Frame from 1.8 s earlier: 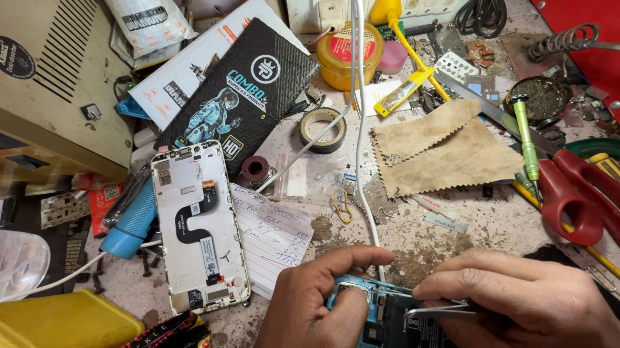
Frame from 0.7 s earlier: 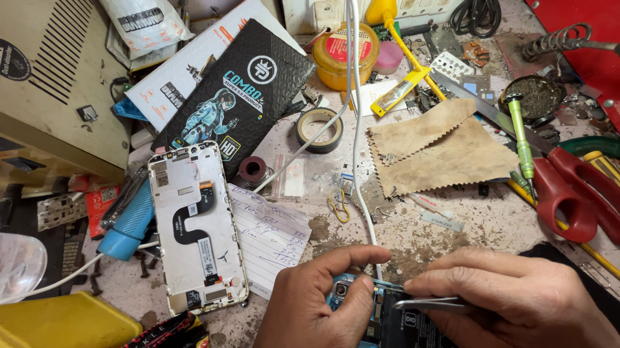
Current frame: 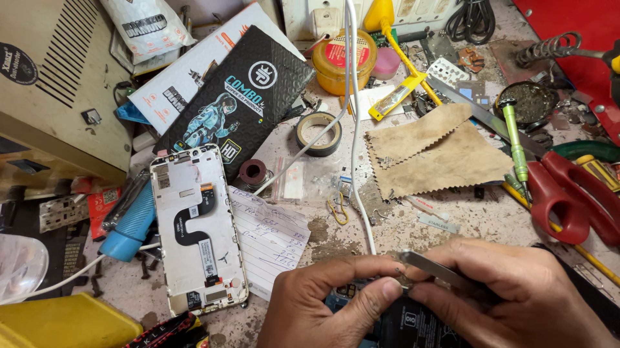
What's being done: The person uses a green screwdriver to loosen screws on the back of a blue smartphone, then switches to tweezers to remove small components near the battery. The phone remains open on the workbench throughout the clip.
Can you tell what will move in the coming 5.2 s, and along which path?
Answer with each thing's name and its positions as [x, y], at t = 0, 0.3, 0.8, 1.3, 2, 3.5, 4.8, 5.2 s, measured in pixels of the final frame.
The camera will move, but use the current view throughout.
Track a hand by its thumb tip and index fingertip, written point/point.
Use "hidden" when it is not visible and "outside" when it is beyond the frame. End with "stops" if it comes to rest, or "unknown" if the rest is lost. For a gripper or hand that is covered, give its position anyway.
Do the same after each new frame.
blue smartphone with exposed battery: [405, 318] [405, 323] [413, 333] [409, 328] stops
metal tweezers: [446, 274] [448, 280] [471, 255] [487, 242] [459, 308] [446, 307] [444, 312] [436, 312]
thin phone side-button strip: [404, 279] [392, 278] [410, 281] [405, 269] [408, 286] [407, 296] [405, 295] [402, 295]
left hand: [394, 289]/[398, 272] [398, 297]/[400, 285] [394, 298]/[401, 284] [374, 282]/[379, 281] [369, 277]/[371, 285] [349, 294]/[371, 258] [354, 288]/[371, 256] [360, 286]/[371, 257]
right hand: [424, 300]/[418, 276] [426, 307]/[427, 265] [438, 281]/[428, 269] [455, 275]/[441, 256] [449, 311]/[442, 286] [441, 322]/[448, 311] [444, 324]/[444, 306] [442, 328]/[437, 307]

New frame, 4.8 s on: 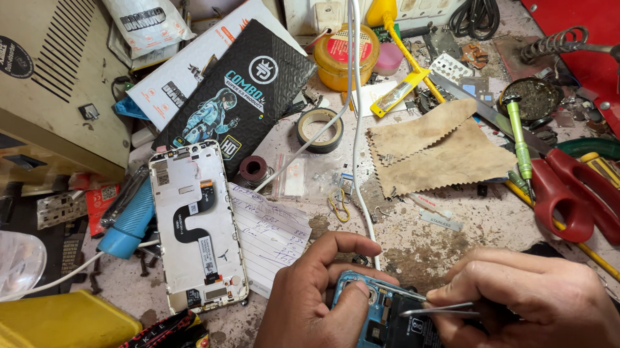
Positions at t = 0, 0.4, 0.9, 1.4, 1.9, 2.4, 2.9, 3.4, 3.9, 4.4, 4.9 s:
metal tweezers: [448, 310] [439, 310] [442, 297] [445, 285] [440, 275] [441, 272] [442, 273] [444, 279] [466, 262] [463, 235] [478, 254]
thin phone side-button strip: [408, 293] [404, 293] [388, 287] [401, 291] [404, 295] [409, 296] [409, 297] [406, 290] [420, 282] [424, 280] [421, 285]
left hand: [357, 286]/[374, 254] [362, 284]/[373, 255] [365, 281]/[376, 253] [364, 282]/[373, 255] [363, 287]/[372, 258] [367, 287]/[375, 256] [368, 287]/[376, 254] [366, 287]/[374, 254] [388, 296]/[390, 286] [402, 314]/[396, 302] [395, 294]/[389, 284]
right hand: [448, 323]/[448, 305] [445, 327]/[440, 306] [444, 321]/[443, 304] [439, 319]/[438, 301] [433, 318]/[428, 306] [436, 313]/[426, 298] [442, 311]/[425, 298] [448, 304]/[438, 295] [450, 285]/[445, 265] [455, 271]/[450, 258] [470, 295]/[467, 280]

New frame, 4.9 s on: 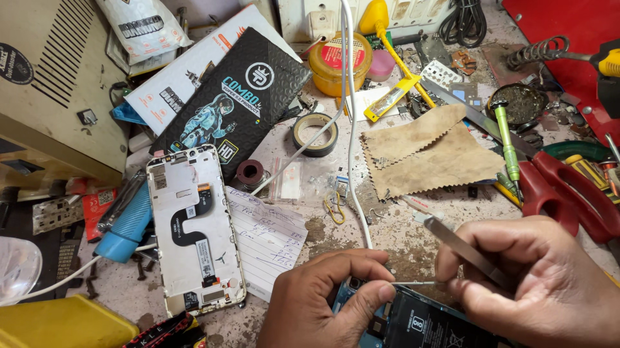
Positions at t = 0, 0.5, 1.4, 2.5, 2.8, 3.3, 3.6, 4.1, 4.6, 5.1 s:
metal tweezers: [468, 252] [455, 251] [458, 253] [456, 291] [452, 293] [454, 280] [440, 299] [442, 297] [437, 298] [425, 310]
thin phone side-button strip: [414, 283] [410, 280] [418, 280] [401, 282] [398, 283] [408, 283] hidden hidden hidden [397, 292]
left hand: [388, 291]/[383, 282] [384, 284]/[376, 280] [402, 308]/[398, 295] [386, 290]/[388, 279] [384, 290]/[388, 279] [368, 281]/[375, 249] [365, 290]/[374, 256] [369, 288]/[377, 256] [372, 283]/[380, 264] [370, 283]/[371, 259]
right hand: [462, 292]/[458, 278] [445, 289]/[446, 268] [443, 285]/[439, 273] [436, 311]/[433, 292] [436, 309]/[433, 287] [450, 307]/[443, 286] [452, 321]/[448, 305] [445, 319]/[438, 299] [444, 322]/[434, 299] [441, 329]/[424, 300]

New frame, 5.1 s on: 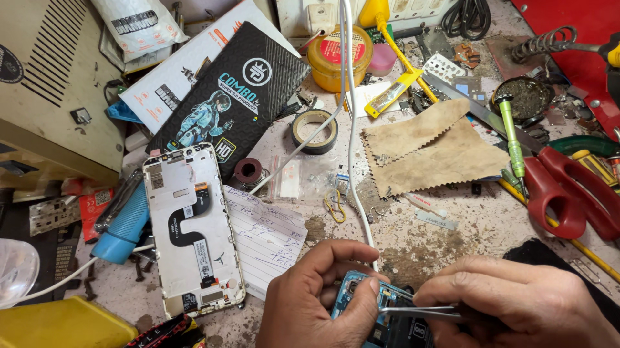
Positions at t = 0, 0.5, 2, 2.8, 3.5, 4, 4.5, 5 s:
blue smartphone with exposed battery: [410, 327] [411, 327] [415, 314] [425, 321] [421, 322] [420, 326] [410, 345] outside
metal tweezers: [428, 312] [427, 310] [455, 265] [457, 270] [450, 273] [447, 276] [432, 296] [425, 303]
thin phone side-button strip: [399, 294] hidden [410, 284] [415, 290] [411, 291] [411, 295] [400, 317] [398, 324]
left hand: [371, 285]/[372, 260] [372, 286]/[372, 257] [372, 279]/[350, 231] [381, 286]/[358, 235] [379, 289]/[355, 239] [384, 298]/[385, 271] [376, 334]/[378, 309] outside/[365, 337]
right hand: [444, 332]/[427, 302] [444, 320]/[426, 294] [440, 303]/[441, 292] [449, 310]/[440, 306] [453, 310]/[443, 309] [452, 315]/[444, 309] [443, 329]/[437, 323] [435, 337]/[430, 330]

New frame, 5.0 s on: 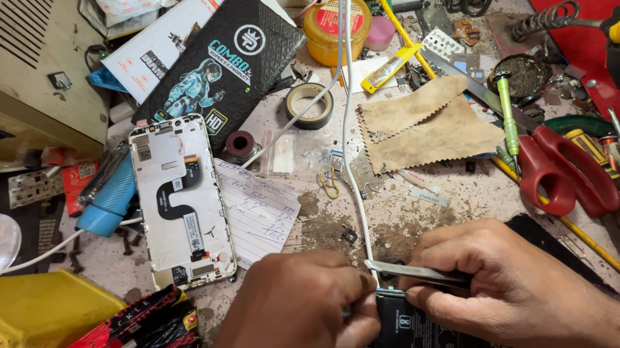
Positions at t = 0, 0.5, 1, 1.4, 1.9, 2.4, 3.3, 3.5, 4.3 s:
metal tweezers: [418, 273] [438, 232] [464, 189] [451, 198] [441, 203] [446, 205] [439, 204] [439, 203] [472, 222]
thin phone side-button strip: [390, 292] [390, 295] [386, 293] [381, 292] [378, 292] [378, 291] [384, 294] stops
left hand: [369, 321]/[357, 304] [363, 306]/[367, 291] [362, 303]/[365, 288] [359, 304]/[359, 289] [358, 302]/[363, 280] [359, 301]/[363, 286] [369, 299]/[365, 293] stops
right hand: [426, 304]/[421, 298] [441, 256]/[429, 270] [438, 248]/[434, 208] [425, 261]/[421, 229] [418, 283]/[413, 233] [419, 283]/[415, 241] [418, 280]/[409, 227] [420, 274]/[411, 225] [426, 296]/[430, 254]

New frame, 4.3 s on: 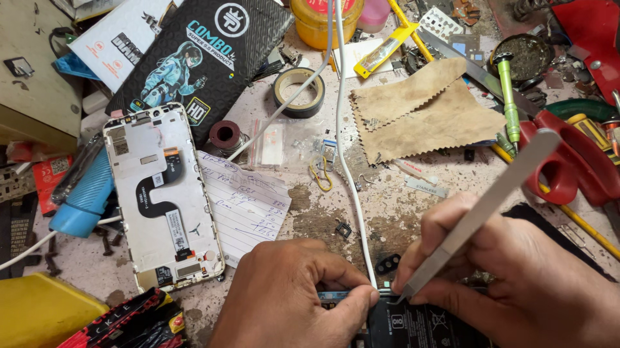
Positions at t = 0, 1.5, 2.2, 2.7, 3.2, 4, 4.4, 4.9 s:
metal tweezers: [475, 217] [466, 212] [441, 196] [440, 191] [446, 196] [453, 198] stops
right hand: [425, 297]/[429, 252] [423, 294]/[420, 247] [416, 288]/[391, 210] [419, 285]/[392, 207] [422, 287]/[408, 238] [427, 291]/[416, 243] [425, 291]/[420, 248] [425, 288]/[416, 244]

